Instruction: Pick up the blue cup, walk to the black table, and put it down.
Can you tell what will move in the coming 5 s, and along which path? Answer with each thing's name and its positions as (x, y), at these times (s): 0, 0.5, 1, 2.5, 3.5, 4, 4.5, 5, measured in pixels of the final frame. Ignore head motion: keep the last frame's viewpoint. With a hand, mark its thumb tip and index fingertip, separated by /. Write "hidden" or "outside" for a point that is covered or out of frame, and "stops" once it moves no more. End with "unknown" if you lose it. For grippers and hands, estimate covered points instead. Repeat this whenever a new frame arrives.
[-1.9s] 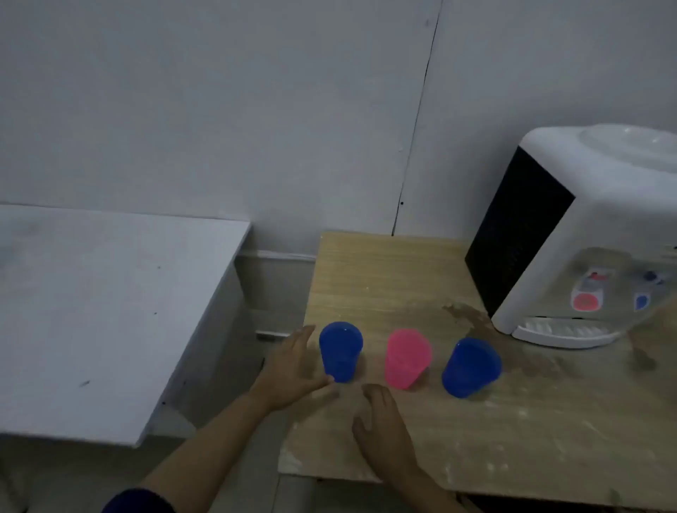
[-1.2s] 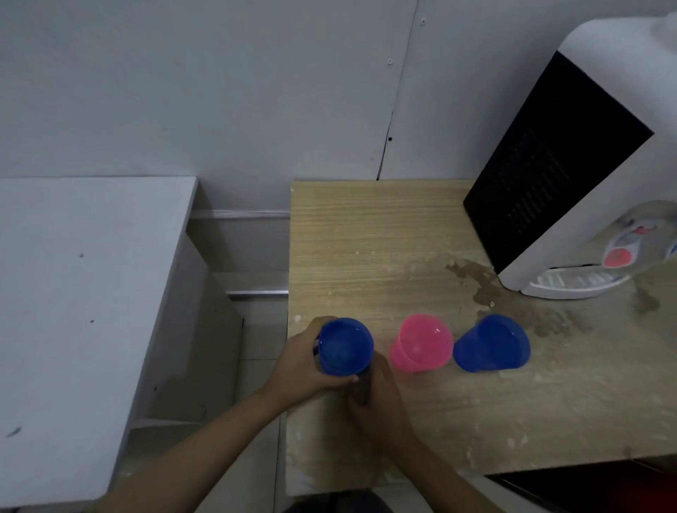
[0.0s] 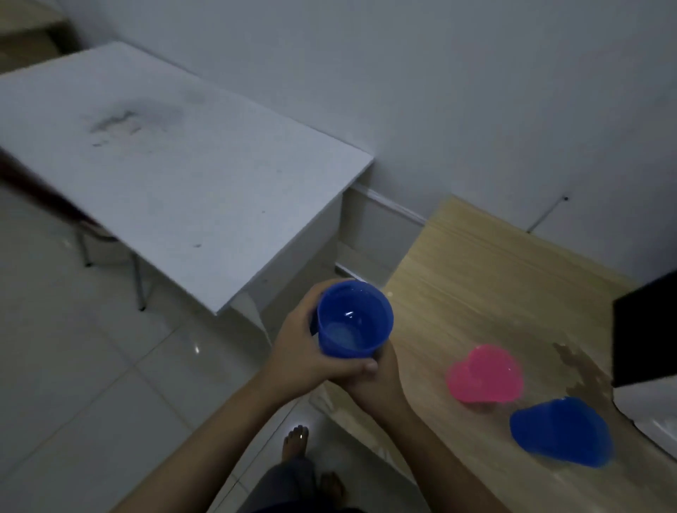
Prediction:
blue plastic cup: (353, 320) (76, 376) outside outside outside outside outside outside
left hand: (375, 360)/(356, 281) (113, 403)/(25, 338) outside outside outside outside outside outside
right hand: (328, 366)/(335, 331) (66, 441)/(83, 358) outside outside outside outside outside outside

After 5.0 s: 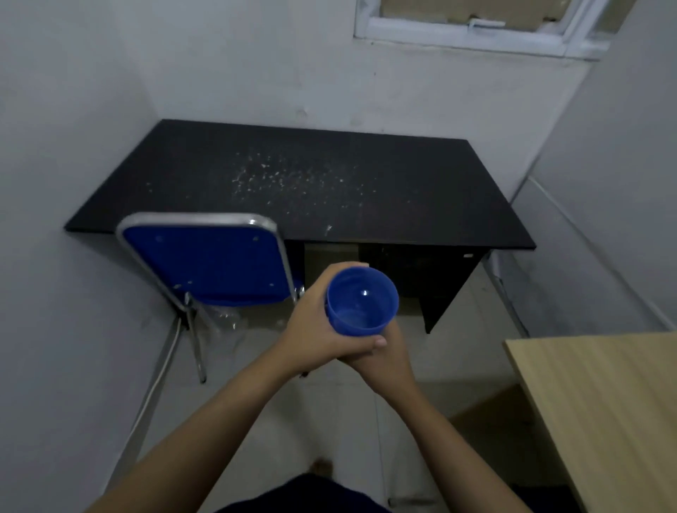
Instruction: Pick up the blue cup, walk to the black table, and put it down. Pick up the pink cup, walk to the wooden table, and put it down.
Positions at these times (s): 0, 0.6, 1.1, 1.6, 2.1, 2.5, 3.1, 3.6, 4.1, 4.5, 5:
blue plastic cup: (361, 303) (383, 168) (348, 143) (319, 141) (314, 144) (312, 144) (312, 143) (311, 143) (311, 143) (311, 143) hidden
left hand: (385, 334)/(367, 264) (398, 179)/(386, 141) (364, 143)/(348, 116) (330, 143)/(317, 122) (322, 146)/(311, 128) (320, 149)/(310, 132) (321, 151)/(311, 132) (318, 159)/(294, 140) (324, 169)/(322, 157) (371, 165)/(376, 156) (488, 243)/(499, 240)
right hand: (330, 335)/(348, 296) (365, 188)/(369, 178) (341, 169)/(341, 161) (312, 156)/(316, 146) (308, 155)/(311, 149) (306, 148)/(309, 149) (306, 146)/(311, 144) (312, 165)/(322, 150) (338, 165)/(337, 161) (393, 170)/(392, 165) (532, 274)/(532, 268)

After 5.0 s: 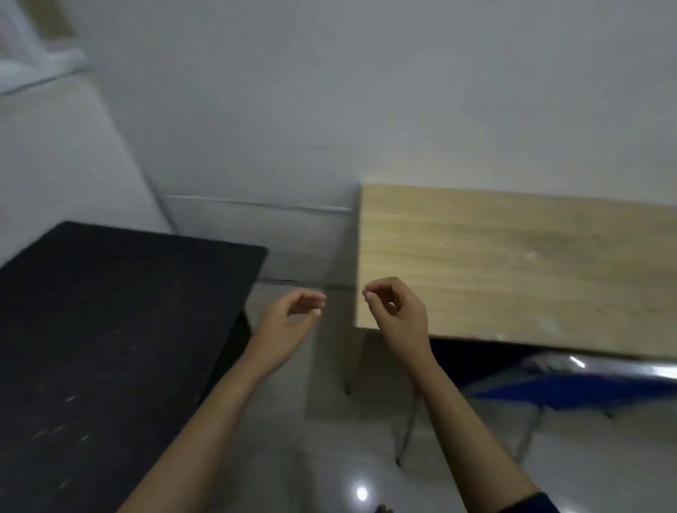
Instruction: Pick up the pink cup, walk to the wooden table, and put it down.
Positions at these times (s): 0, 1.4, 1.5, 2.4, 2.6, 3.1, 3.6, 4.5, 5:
left hand: (317, 312)/(326, 304) outside outside outside outside outside outside outside outside
right hand: (370, 297)/(366, 294) outside outside outside outside unknown

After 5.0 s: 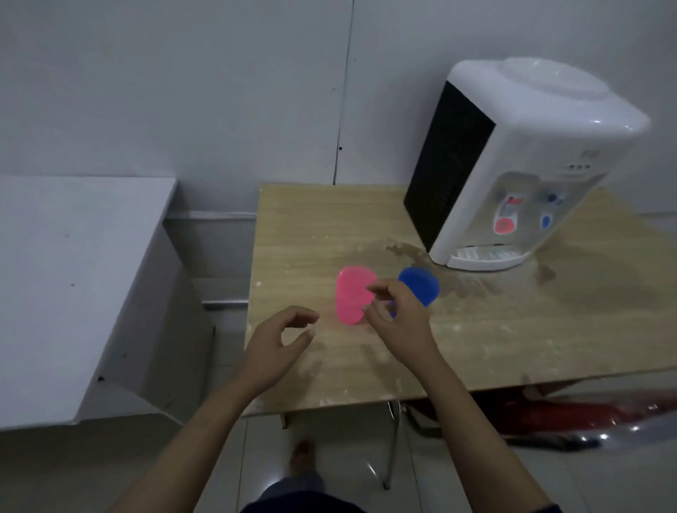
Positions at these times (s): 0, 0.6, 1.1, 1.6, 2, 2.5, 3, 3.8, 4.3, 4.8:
pink plastic cup: (354, 294) (348, 292) (346, 278) (336, 261) (335, 254) (285, 277) outside hidden hidden hidden
left hand: (310, 330)/(317, 322) (312, 303)/(315, 283) (341, 311)/(334, 269) (351, 277)/(341, 251) (349, 278)/(331, 244) (296, 292)/(280, 271) (61, 497)/(8, 474) unknown
right hand: (365, 308)/(365, 289) (339, 306)/(340, 261) (337, 290)/(337, 248) (323, 273)/(325, 212) (315, 271)/(338, 215) (270, 305)/(275, 246) outside unknown

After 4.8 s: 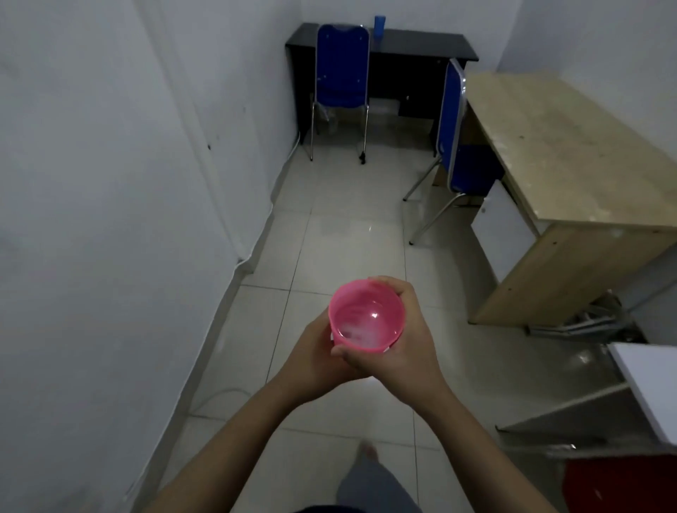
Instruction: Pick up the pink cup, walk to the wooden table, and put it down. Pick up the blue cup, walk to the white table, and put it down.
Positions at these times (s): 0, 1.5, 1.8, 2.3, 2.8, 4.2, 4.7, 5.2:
pink plastic cup: (366, 316) (504, 102) (539, 108) (581, 104) (601, 114) (599, 124) stops
left hand: (375, 361)/(366, 315) (497, 115)/(505, 113) (532, 115)/(541, 119) (575, 110)/(589, 108) (597, 117)/(607, 121) (583, 122)/(597, 122) (556, 129)/(566, 127) (588, 145)/(590, 145)
right hand: (331, 353)/(368, 281) (489, 92)/(516, 84) (522, 100)/(551, 96) (563, 100)/(595, 96) (583, 110)/(617, 104) (581, 117)/(625, 119) (579, 123)/(593, 126) (608, 140)/(609, 133)

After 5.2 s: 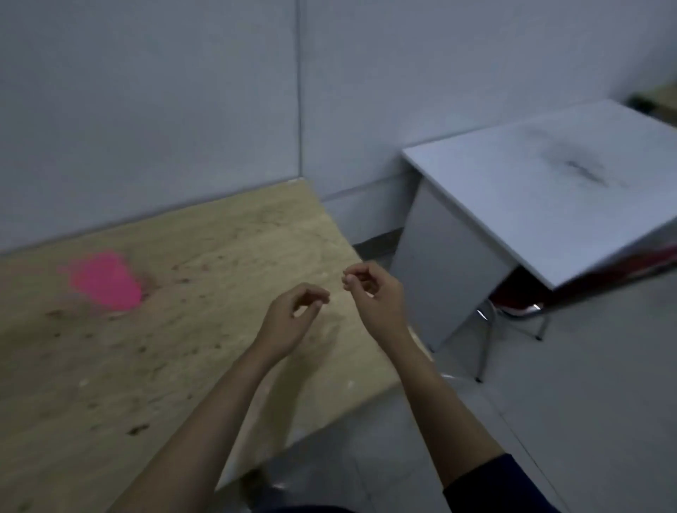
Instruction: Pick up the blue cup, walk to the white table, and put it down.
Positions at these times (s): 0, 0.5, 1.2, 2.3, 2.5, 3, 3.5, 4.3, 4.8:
left hand: (318, 303)/(328, 302) outside outside outside outside outside outside outside outside
right hand: (348, 278)/(344, 277) outside outside outside outside outside outside outside outside

